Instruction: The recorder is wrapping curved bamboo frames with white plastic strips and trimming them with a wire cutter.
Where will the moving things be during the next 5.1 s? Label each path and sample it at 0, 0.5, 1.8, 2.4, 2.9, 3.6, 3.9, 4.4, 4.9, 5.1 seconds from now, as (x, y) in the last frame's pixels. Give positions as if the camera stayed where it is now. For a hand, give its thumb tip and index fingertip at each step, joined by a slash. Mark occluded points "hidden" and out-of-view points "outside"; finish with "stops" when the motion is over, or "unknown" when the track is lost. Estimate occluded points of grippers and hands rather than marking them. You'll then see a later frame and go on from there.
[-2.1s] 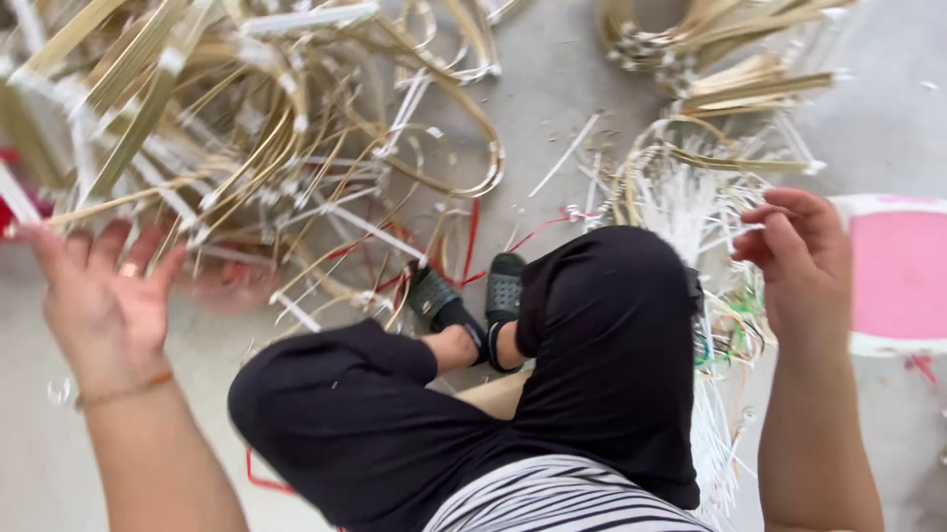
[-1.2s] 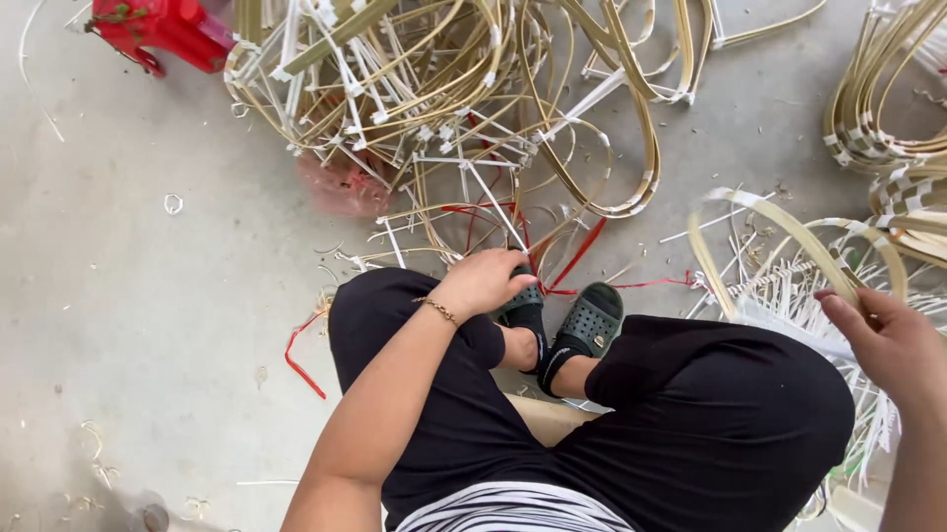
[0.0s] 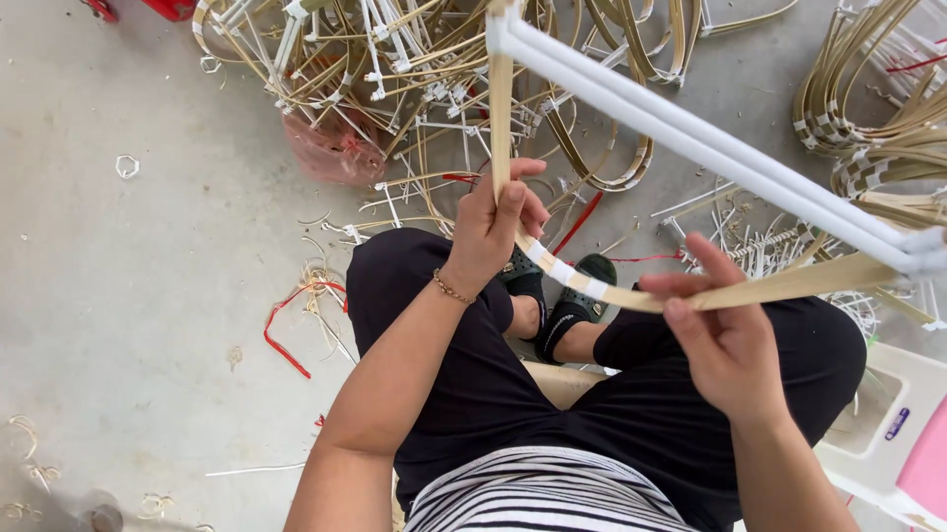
curved bamboo frame with white crossbar: (666, 207) (671, 254) (639, 284) (622, 237) (585, 237) (560, 257) (580, 270) (578, 255) (594, 274) (667, 317)
left hand: (519, 186)/(537, 167) (604, 349)/(613, 309) (538, 178)/(558, 174) (559, 234)/(575, 244) (558, 239)/(570, 244) (569, 247)/(581, 252) (570, 252)/(580, 251) (570, 251)/(585, 250) (574, 253)/(588, 259) (567, 247)/(579, 253)
right hand: (673, 306)/(692, 242) (763, 285)/(709, 263) (896, 261)/(902, 256) (577, 255)/(585, 241) (582, 256)/(589, 246) (589, 248)/(588, 238) (584, 254)/(586, 241) (591, 251)/(590, 241) (594, 257)/(597, 243) (604, 256)/(607, 245)

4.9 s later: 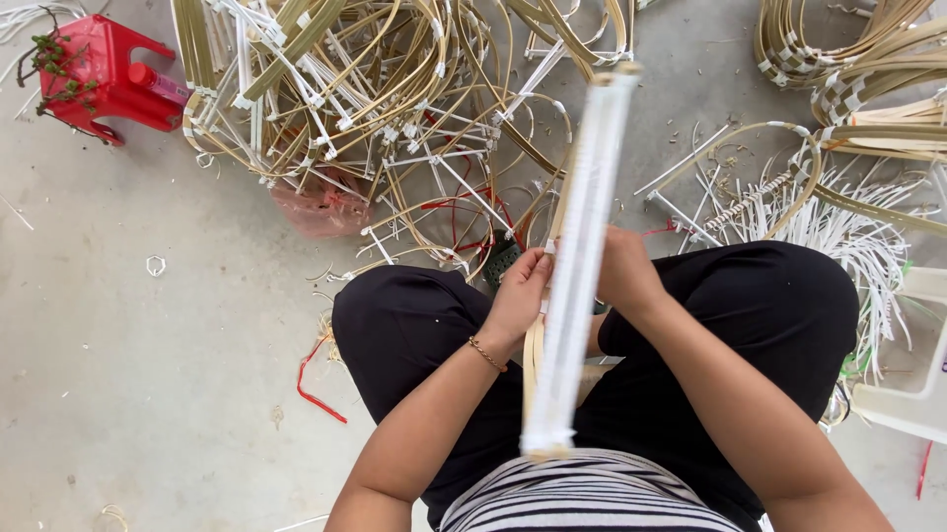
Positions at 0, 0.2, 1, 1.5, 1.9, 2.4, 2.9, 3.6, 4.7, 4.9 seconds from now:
curved bamboo frame with white crossbar: (567, 273) (645, 301) (667, 347) (612, 336) (572, 297) (553, 289) (558, 249) (590, 312) (519, 322) (519, 321)
left hand: (548, 256)/(564, 258) (539, 251)/(554, 254) (548, 261)/(555, 253) (518, 230)/(526, 217) (555, 320)/(565, 254) (529, 305)/(529, 273) (506, 240)/(504, 224) (549, 318)/(556, 294) (447, 273)/(495, 280) (443, 270)/(490, 284)
right hand: (563, 256)/(563, 242) (569, 254)/(571, 243) (568, 252)/(568, 238) (579, 259)/(569, 213) (648, 239)/(628, 193) (587, 294)/(582, 259) (612, 284)/(645, 231) (640, 277)/(623, 245) (546, 311)/(548, 281) (555, 308)/(557, 280)

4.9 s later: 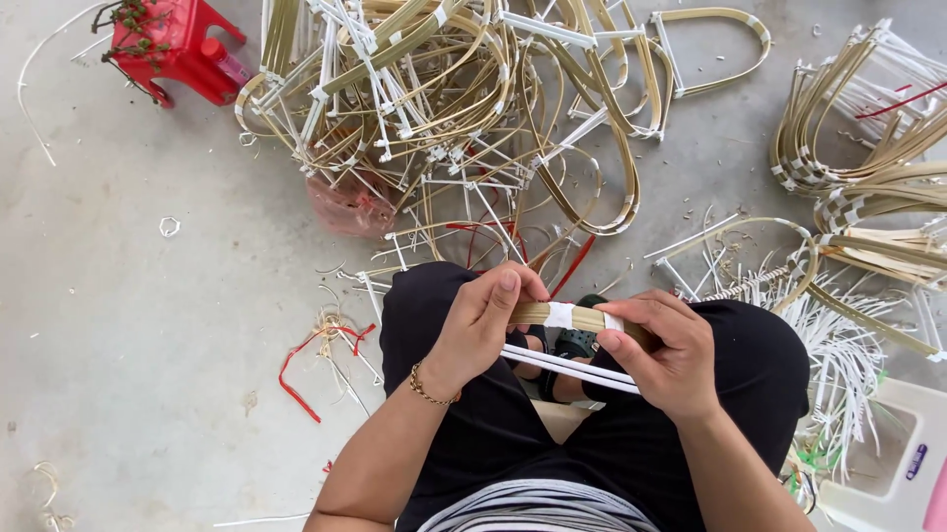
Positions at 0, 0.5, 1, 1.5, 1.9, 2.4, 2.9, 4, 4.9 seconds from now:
curved bamboo frame with white crossbar: (565, 337) (579, 331) (655, 304) (620, 334) (628, 345) (456, 343) (488, 286) (559, 444) (583, 486)
red-handled cutter: hidden hidden hidden hidden hidden hidden (682, 381) (790, 426) (743, 471)
left hand: (511, 275)/(543, 299) (535, 292)/(542, 295) (611, 405)/(604, 370) (530, 260)/(529, 229) (526, 256)/(531, 225) (519, 218)/(540, 223) (532, 252)/(545, 268) (648, 376)/(663, 382) (647, 406)/(657, 422)
right hand: (599, 332)/(605, 308) (640, 330)/(649, 299) (798, 303)/(746, 311) (757, 343)/(716, 372) (738, 411)/(692, 430) (891, 389)/(879, 369) (700, 416)/(711, 407) (783, 472)/(816, 411) outside/(694, 461)

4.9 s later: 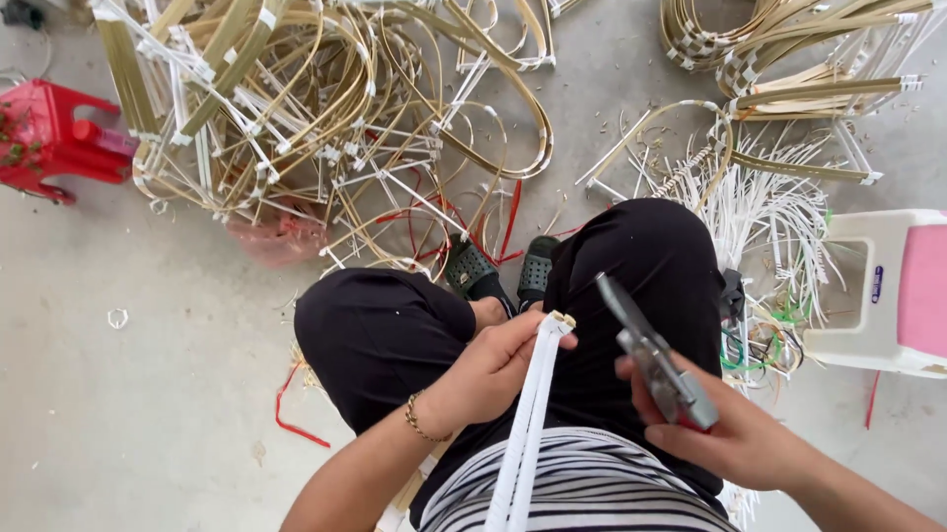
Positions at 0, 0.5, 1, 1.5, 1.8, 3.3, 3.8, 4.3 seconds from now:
curved bamboo frame with white crossbar: (511, 436) (523, 435) (517, 436) (458, 326) (452, 387) (524, 431) (508, 435) (274, 77)
red-handled cutter: (658, 366) (631, 380) (616, 354) (611, 302) (583, 282) (621, 363) (630, 342) (722, 247)
left hand: (550, 340)/(566, 350) (555, 350)/(575, 330) (546, 340)/(561, 330) (375, 257)/(370, 205) (391, 334)/(473, 283) (538, 339)/(534, 347) (528, 342)/(537, 351) (180, 141)/(182, 142)
right hand: (651, 437)/(624, 373) (657, 437)/(623, 327) (636, 379)/(626, 346) (592, 368)/(558, 329) (555, 344)/(545, 309) (619, 409)/(602, 374) (650, 380)/(627, 324) (710, 285)/(739, 262)

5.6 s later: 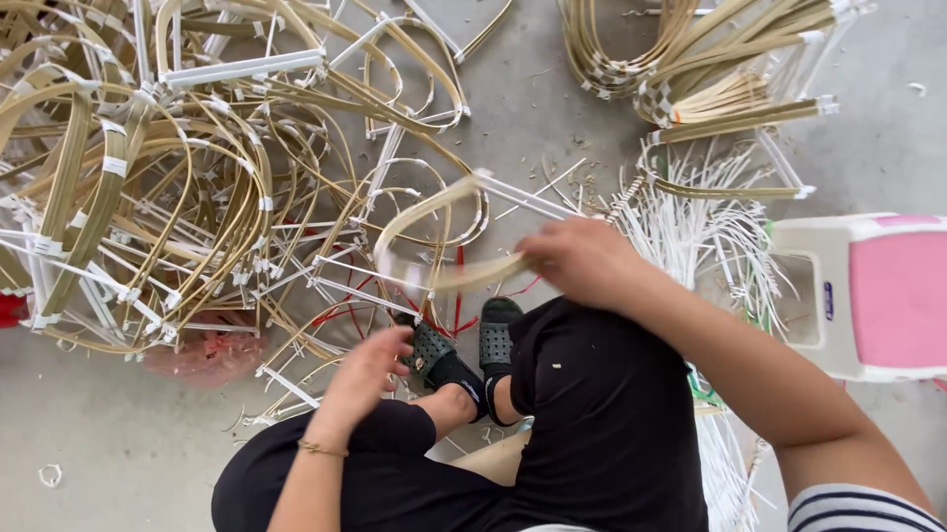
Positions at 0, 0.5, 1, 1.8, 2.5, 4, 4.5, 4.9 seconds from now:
curved bamboo frame with white crossbar: (473, 236) (429, 345) (468, 378) (412, 459) outside outside outside outside
left hand: (407, 349)/(408, 336) (378, 375)/(386, 352) (348, 427)/(345, 384) (267, 444)/(238, 399) (245, 451)/(245, 404) outside (273, 486)/(272, 441) (337, 453)/(346, 411)
right hand: (532, 270)/(522, 255) (513, 484)/(505, 378) (537, 436)/(530, 427) (519, 471)/(506, 454) (697, 393)/(684, 362) outside (663, 396)/(686, 371) (626, 369)/(628, 341)

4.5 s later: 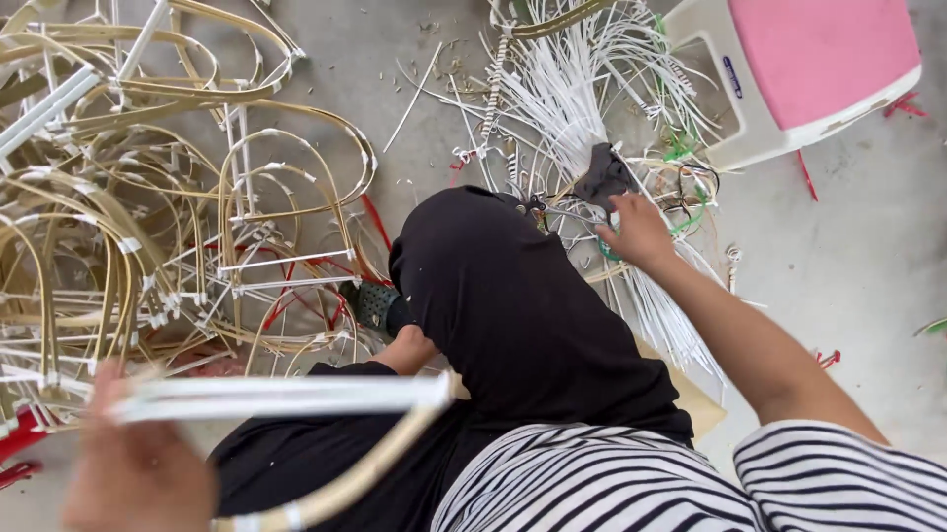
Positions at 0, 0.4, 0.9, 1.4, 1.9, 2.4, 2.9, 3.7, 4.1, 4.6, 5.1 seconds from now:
curved bamboo frame with white crossbar: (281, 443) (236, 469) (378, 470) (398, 520) (409, 489) (334, 338) (360, 315) (313, 380) (282, 382) (285, 379) (300, 363)
red-handled cutter: (533, 211) (534, 212) (601, 180) (470, 381) (443, 355) (561, 140) hidden hidden hidden hidden hidden
left hand: (165, 428)/(142, 391) (253, 388)/(259, 354) (391, 352)/(397, 306) (363, 412)/(381, 392) (361, 388)/(374, 361) (236, 342)/(211, 304) (253, 351)/(239, 321) (261, 410)/(275, 380) (247, 398)/(239, 366) (242, 399)/(237, 366) (250, 381)/(251, 358)
right hand: (595, 231)/(608, 198) (567, 226)/(558, 200) (605, 261)/(593, 220) (553, 415)/(465, 329) (504, 383)/(445, 325) (569, 220)/(562, 165) (509, 186)/(517, 113) (360, 335)/(380, 335) (293, 348)/(271, 321) (298, 330)/(285, 313) (306, 313)/(291, 296)

